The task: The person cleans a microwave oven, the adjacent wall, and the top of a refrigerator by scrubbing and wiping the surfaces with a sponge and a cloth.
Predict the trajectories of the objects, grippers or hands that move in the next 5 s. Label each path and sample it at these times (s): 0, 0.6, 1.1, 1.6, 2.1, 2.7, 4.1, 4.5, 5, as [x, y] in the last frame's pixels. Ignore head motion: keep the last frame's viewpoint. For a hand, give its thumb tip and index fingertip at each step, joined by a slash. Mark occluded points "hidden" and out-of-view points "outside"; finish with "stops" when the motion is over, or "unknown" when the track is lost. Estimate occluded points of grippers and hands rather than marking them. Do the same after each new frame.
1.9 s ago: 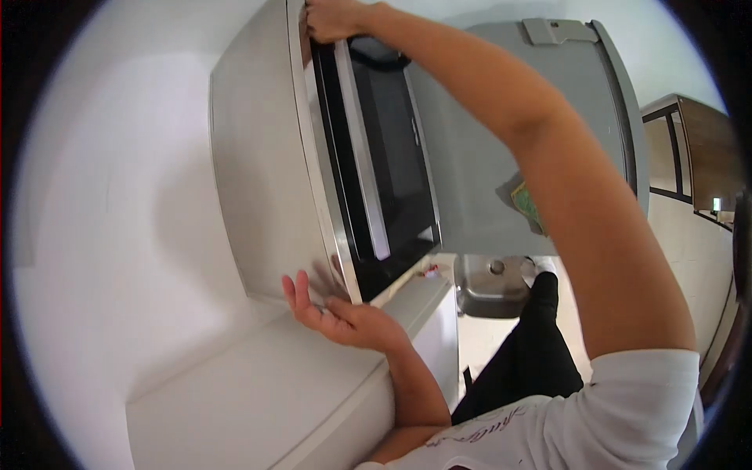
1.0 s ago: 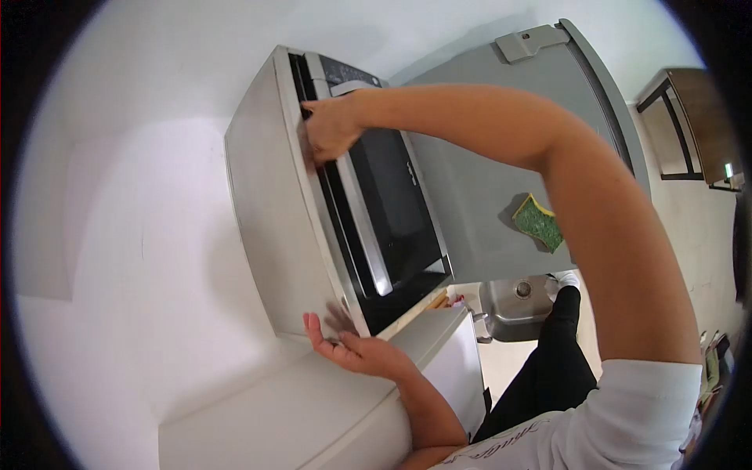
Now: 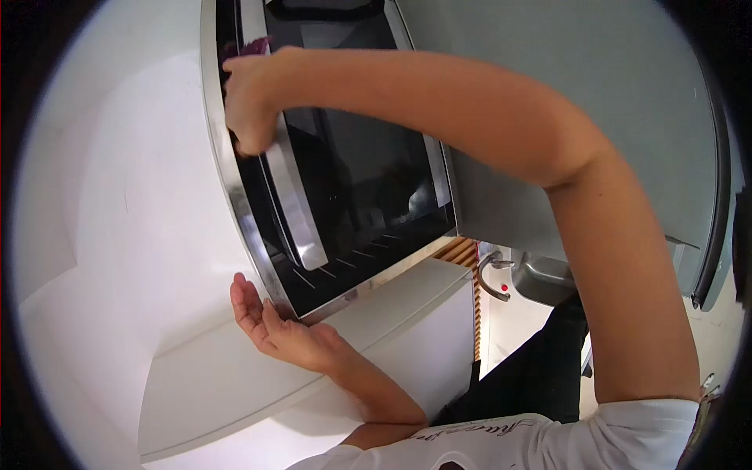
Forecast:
purple cloth: [251, 49] [275, 196] [241, 94] outside [235, 55] [241, 128] outside outside outside
left hand: [264, 308]/[236, 281] [256, 308]/[230, 287] [294, 268]/[246, 255] [319, 240]/[269, 218] [305, 260]/[266, 231] [272, 308]/[245, 279] [308, 252]/[273, 224] [314, 259]/[286, 231] [311, 256]/[287, 228]
right hand: [251, 141]/[260, 119] [293, 240]/[301, 252] [246, 163]/[234, 135] outside [237, 90]/[227, 78] [268, 131]/[237, 140] [364, 0]/outside outside [358, 2]/outside

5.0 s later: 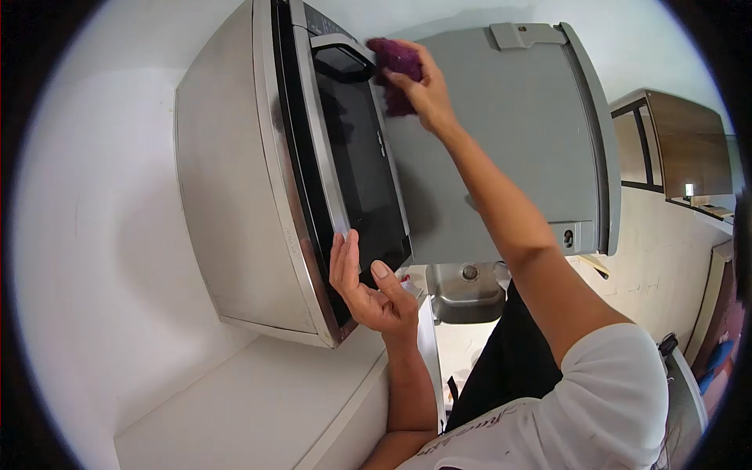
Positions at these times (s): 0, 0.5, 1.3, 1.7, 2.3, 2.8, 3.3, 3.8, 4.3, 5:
purple cloth: [397, 70] [348, 200] [348, 88] [398, 188] [364, 23] [376, 70] [397, 163] [395, 203] [353, 162] [326, 164]
left hand: [376, 258]/[353, 236] [367, 293]/[335, 270] [374, 252]/[346, 235] [372, 252]/[350, 228] [374, 250]/[354, 231] [376, 243]/[350, 228] [379, 239]/[356, 224] [370, 254]/[345, 230] [369, 259]/[340, 235] [370, 267]/[324, 248]
right hand: [387, 71]/[391, 42] [361, 230]/[345, 183] [329, 67]/[335, 52] [393, 196]/[401, 174] [355, 2]/[350, 13] [369, 43]/[362, 55] [394, 167]/[402, 147] [389, 211]/[397, 177] [352, 208]/[352, 152] [327, 198]/[315, 146]

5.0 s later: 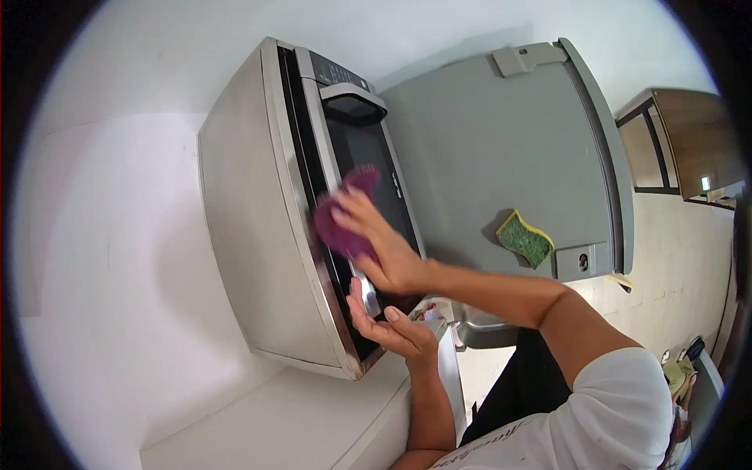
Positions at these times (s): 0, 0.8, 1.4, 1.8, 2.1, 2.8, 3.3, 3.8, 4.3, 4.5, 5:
purple cloth: [343, 217] [395, 126] [437, 262] [450, 278] [428, 272] hidden hidden hidden [497, 260] [502, 252] [520, 243]
metal hex key: hidden hidden hidden hidden hidden hidden hidden hidden [405, 326] [405, 326] [427, 297]
left hand: [386, 309]/[345, 293] [382, 297]/[350, 286] [369, 310]/[343, 285] [357, 344]/[337, 315] [347, 356]/[324, 326] [345, 373]/[312, 339] [350, 364]/[318, 339] [349, 362]/[315, 339] [349, 356]/[314, 335] stops
right hand: [346, 248]/[332, 202] [376, 91]/[372, 104] [435, 271]/[438, 258] [389, 304]/[380, 296] [356, 307]/[353, 301] [356, 328]/[326, 316] [402, 294]/[403, 292] [425, 285]/[413, 278] [510, 238]/[493, 230] [499, 236]/[482, 228] [445, 278]/[435, 275]

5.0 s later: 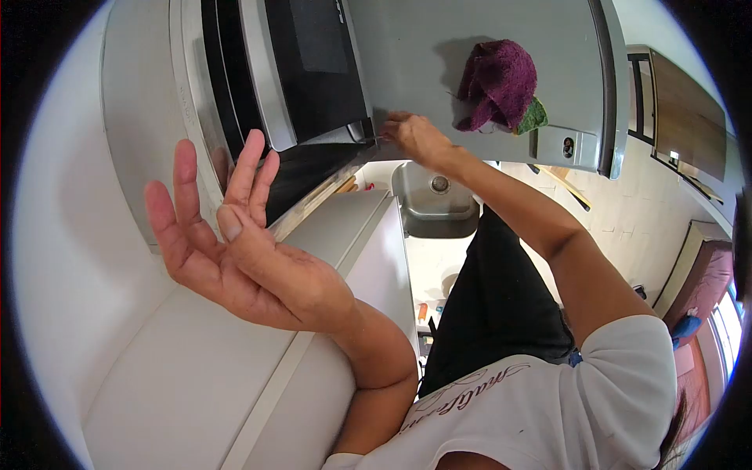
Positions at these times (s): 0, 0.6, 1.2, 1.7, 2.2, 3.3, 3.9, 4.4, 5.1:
black and silver microwave oven: [291, 70] [291, 70] [291, 70] [291, 70] [281, 3] [277, 5] outside [284, 16] [290, 18]
metal hex key: [369, 140] [188, 187] [159, 173] stops
left hand: [219, 210]/[151, 176] [173, 285]/[133, 292] [205, 200]/[139, 231] [283, 217]/[213, 219] [337, 117]/[321, 123] [330, 101]/[287, 111] [336, 119]/[300, 121] [386, 111]/[343, 108] [330, 123]/[316, 127]
right hand: [392, 133]/[379, 130] [212, 166]/[215, 148] [431, 55]/[428, 36] [610, 60]/[610, 44] unknown

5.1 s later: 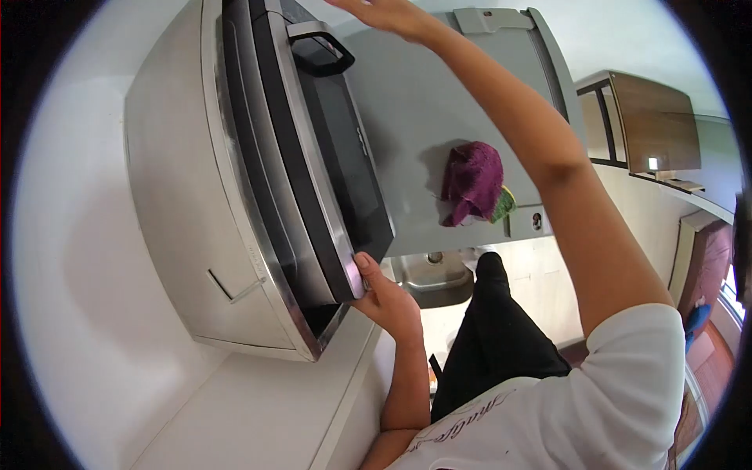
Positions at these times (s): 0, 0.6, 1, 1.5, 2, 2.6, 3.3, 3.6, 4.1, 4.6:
purple cloth: [472, 182] [383, 67] [374, 103] [445, 146] [423, 70] [485, 62] [398, 34] [382, 68] [445, 169] [443, 177]
yellow and green sponge: [503, 203] [435, 78] [442, 123] [482, 147] [543, 81] [550, 80] [557, 83] [558, 84] [550, 78] [547, 74]
left hand: [359, 256]/[344, 252] [358, 263]/[369, 259] [405, 257]/[384, 254] [443, 137]/[426, 118] [448, 69]/[427, 48] [508, 82]/[513, 71] [404, 17]/[391, 5] [376, 53]/[349, 51] [445, 161]/[422, 149] unknown
right hand: outside [382, 67]/[378, 42] [387, 120]/[378, 103] [498, 157]/[480, 131] [554, 91]/[551, 69] [559, 91]/[561, 72] [563, 93]/[571, 79] [562, 93]/[569, 83] [560, 88]/[562, 80] [560, 90]/[564, 75]

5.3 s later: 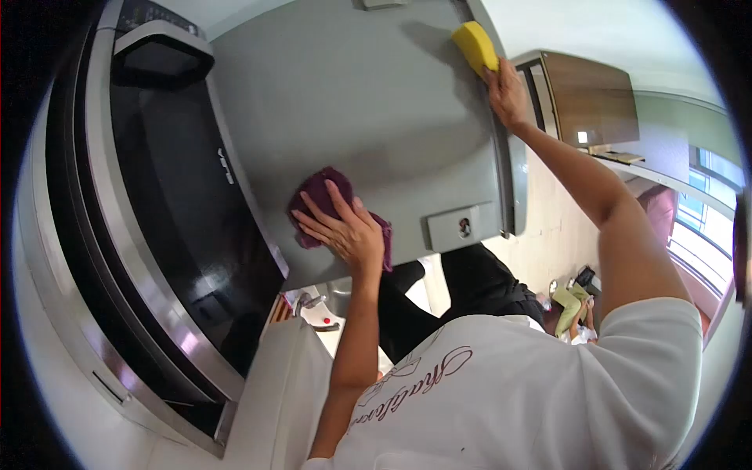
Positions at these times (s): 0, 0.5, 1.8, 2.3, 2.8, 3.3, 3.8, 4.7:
purple cloth: [333, 211] [328, 207] [322, 210] [330, 223] [383, 210] [491, 175] [453, 238] [440, 352]
yellow and green sponge: [476, 48] [473, 50] [477, 50] [466, 51] [466, 63] [487, 68] [485, 103] [354, 254]
left hand: [356, 197]/[329, 178] [353, 199]/[327, 182] [344, 200]/[321, 185] [341, 201]/[309, 198] [394, 193]/[382, 176] [507, 178]/[511, 162] [459, 239]/[459, 223] [440, 368]/[430, 365]
right hand: [489, 65]/[493, 51] [484, 63]/[489, 53] [492, 67]/[498, 50] [485, 67]/[482, 47] [481, 77]/[478, 58] [500, 85]/[491, 69] [501, 118]/[481, 100] [353, 257]/[349, 254]

